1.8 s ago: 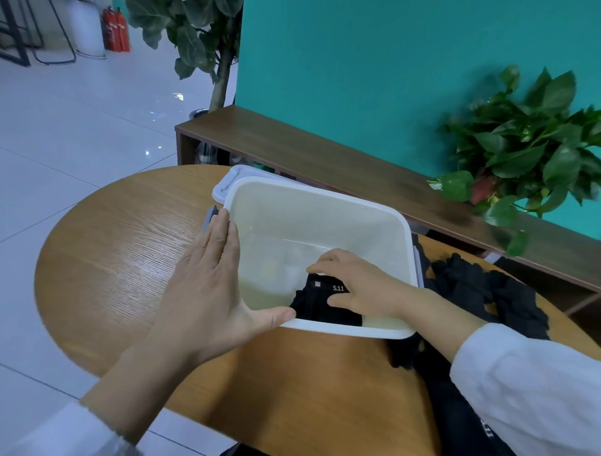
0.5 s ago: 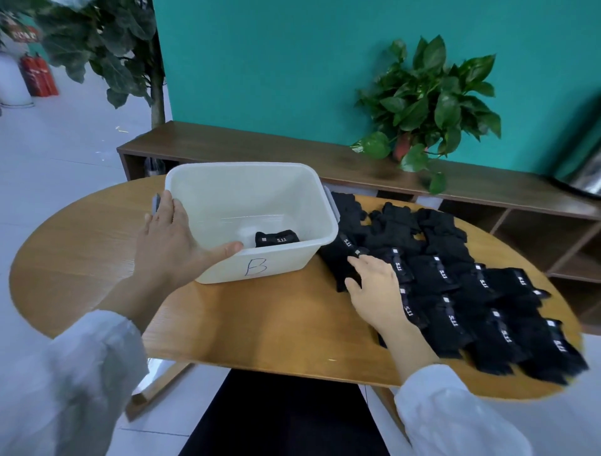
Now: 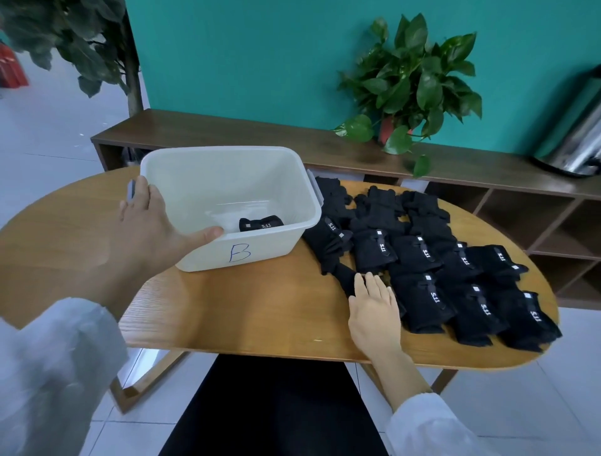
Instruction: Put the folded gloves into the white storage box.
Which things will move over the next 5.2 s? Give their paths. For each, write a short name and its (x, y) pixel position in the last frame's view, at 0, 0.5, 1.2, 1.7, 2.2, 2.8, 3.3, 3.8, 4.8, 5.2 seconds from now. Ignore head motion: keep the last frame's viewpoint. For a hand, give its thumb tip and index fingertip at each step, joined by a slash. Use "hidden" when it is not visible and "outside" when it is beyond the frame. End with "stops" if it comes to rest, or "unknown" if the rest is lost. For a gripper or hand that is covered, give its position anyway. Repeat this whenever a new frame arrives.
white storage box: (228, 207) (232, 207) (231, 201) (232, 200) (227, 195) (219, 181) (215, 175) (217, 177) (229, 191) (235, 203)
folded black gloves: (364, 290) (309, 306) (292, 319) (305, 326) (272, 218) (264, 208) (259, 219) (254, 210) stops
left hand: (225, 230)/(150, 186) (223, 232)/(150, 185) (222, 234)/(151, 184) (222, 230)/(151, 179) (221, 231)/(154, 178) (211, 214)/(143, 160) (213, 207)/(144, 155) (211, 209)/(143, 158) (219, 216)/(157, 172) (232, 227)/(164, 193)
right hand: (355, 294)/(360, 272) (312, 314)/(300, 290) (287, 312)/(276, 284) (293, 315)/(280, 305) (268, 211)/(258, 203) (258, 199)/(247, 197) (254, 214)/(230, 198) (252, 200)/(236, 180) (264, 194)/(258, 183) (334, 234)/(334, 218)

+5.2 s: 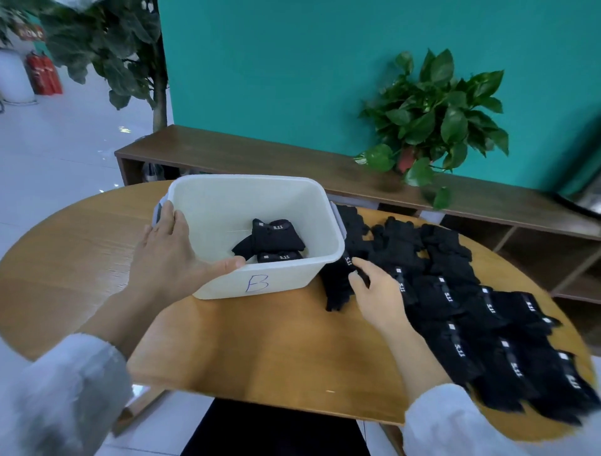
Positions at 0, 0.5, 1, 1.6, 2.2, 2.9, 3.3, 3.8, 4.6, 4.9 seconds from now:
white storage box: (254, 235) (257, 233) (257, 234) (259, 234) (263, 232) (257, 227) (254, 218) (255, 215) (265, 218) (281, 228)
folded black gloves: (338, 282) (339, 290) (332, 316) (309, 346) (315, 360) (315, 249) (288, 264) (283, 269) (282, 267) (317, 264)
left hand: (249, 263)/(182, 220) (247, 259)/(183, 224) (248, 262)/(182, 219) (253, 272)/(181, 210) (252, 271)/(182, 210) (244, 269)/(183, 206) (238, 258)/(181, 194) (237, 253)/(184, 189) (246, 253)/(197, 194) (270, 259)/(217, 205)
right hand: (353, 273)/(354, 255) (329, 274)/(335, 258) (331, 311)/(331, 287) (313, 336)/(295, 300) (307, 347)/(285, 322) (295, 243)/(267, 220) (279, 256)/(252, 243) (275, 269)/(248, 243) (275, 275)/(260, 248) (302, 244)/(297, 217)

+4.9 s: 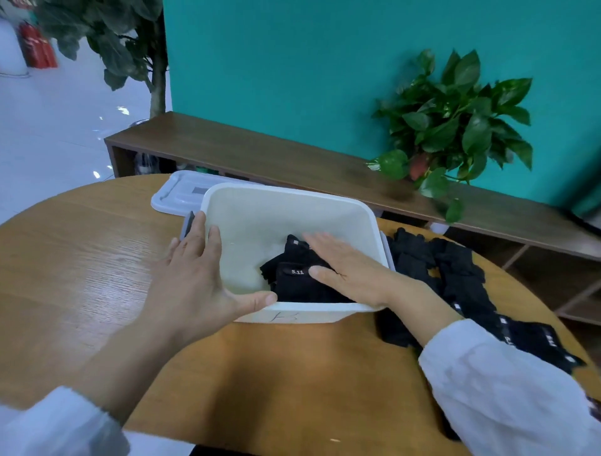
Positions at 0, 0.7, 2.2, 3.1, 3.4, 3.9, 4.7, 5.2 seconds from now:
white storage box: (291, 252) (330, 275) (336, 273) (323, 265) (328, 260) (323, 255) (323, 260) (329, 265)
folded black gloves: hidden (462, 386) (346, 408) (388, 299) (351, 258) (330, 270) (327, 260) (334, 262)
left hand: (278, 294)/(216, 217) (318, 310)/(253, 229) (316, 319)/(255, 235) (313, 312)/(255, 222) (306, 310)/(251, 216) (311, 295)/(253, 240) (310, 310)/(244, 219) (316, 319)/(245, 227)
right hand: (312, 266)/(306, 233) (438, 392)/(440, 348) (343, 397)/(324, 362) (377, 295)/(363, 280) (349, 250)/(329, 238) (336, 263)/(314, 250) (346, 271)/(330, 234) (327, 288)/(323, 250)

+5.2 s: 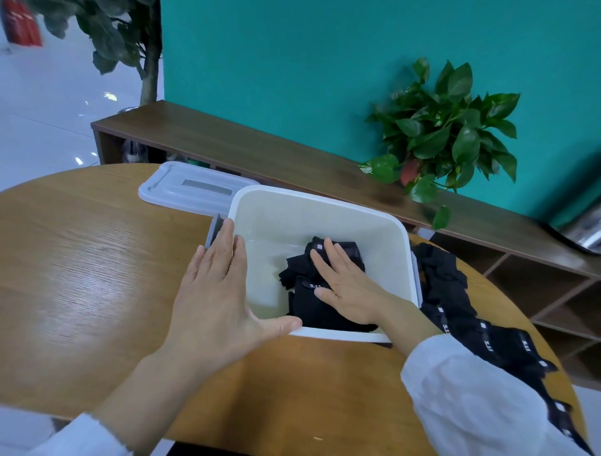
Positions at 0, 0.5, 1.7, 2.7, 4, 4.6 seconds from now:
white storage box: (321, 263) (319, 268) (324, 270) (326, 276) (328, 269) (325, 261)
folded black gloves: hidden hidden (386, 327) (363, 398) (378, 426) (377, 267)
left hand: (306, 316)/(238, 221) (309, 316)/(243, 226) (305, 304)/(239, 255) (311, 313)/(245, 251) (310, 311)/(250, 233) (311, 303)/(247, 217)
right hand: (316, 287)/(314, 249) (373, 295)/(374, 258) (380, 323)/(380, 300) (402, 422)/(360, 399) (360, 411)/(351, 394) (367, 263)/(357, 247)

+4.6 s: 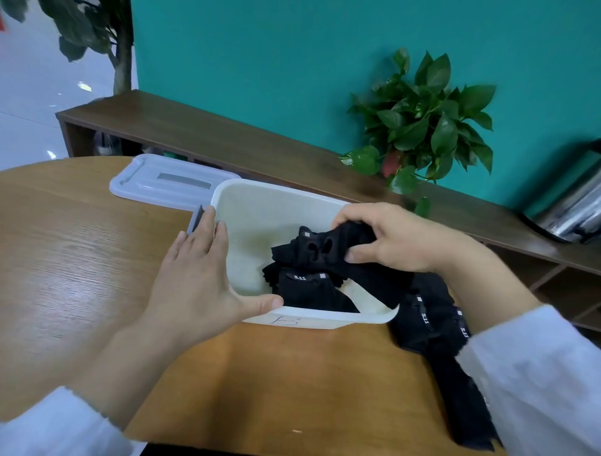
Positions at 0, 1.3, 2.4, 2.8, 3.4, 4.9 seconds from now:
white storage box: (300, 254) (301, 250) (334, 292) (334, 292) (336, 292) (338, 280)
folded black gloves: (352, 259) (303, 287) (348, 315) stops
folded black gloves: (467, 404) (467, 404) (467, 404) (454, 397) (379, 410) (503, 343)
left hand: (284, 297)/(221, 211) (284, 301)/(222, 212) (319, 326)/(260, 255) (317, 326)/(257, 256) (317, 331)/(254, 262) (325, 320)/(260, 244)
right hand: (342, 255)/(332, 240) (290, 295)/(288, 255) (445, 392)/(460, 360) (427, 400)/(440, 369) (386, 422)/(360, 397) (476, 343)/(475, 329)

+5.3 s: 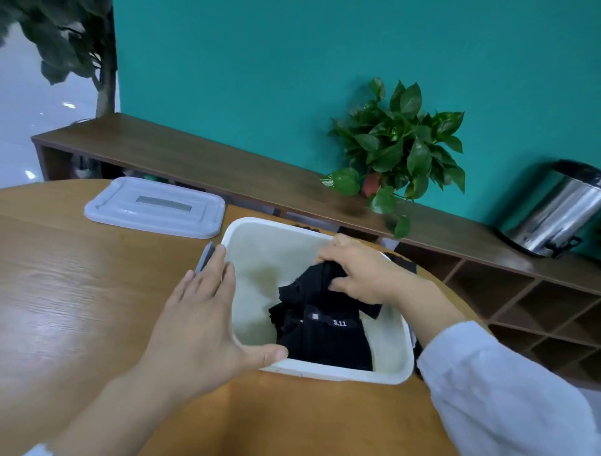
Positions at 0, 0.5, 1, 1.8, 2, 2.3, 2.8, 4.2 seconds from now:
white storage box: (315, 299) (302, 292) (312, 303) (316, 313) (321, 323) (295, 337) (248, 332) (233, 318)
folded black gloves: (329, 287) (310, 292) (322, 292) (331, 308) stops
left hand: (291, 348)/(230, 247) (289, 341)/(233, 242) (291, 353)/(235, 248) (295, 360)/(232, 254) (290, 370)/(229, 258) (259, 404)/(197, 264) (216, 332)/(176, 254) (410, 415)/(383, 321)
right hand: (327, 285)/(315, 273) (317, 297)/(298, 259) (290, 332)/(312, 268) (320, 306)/(335, 261) (384, 316)/(408, 275) (363, 332)/(395, 289) (324, 291)/(341, 270) (401, 368)/(413, 340)

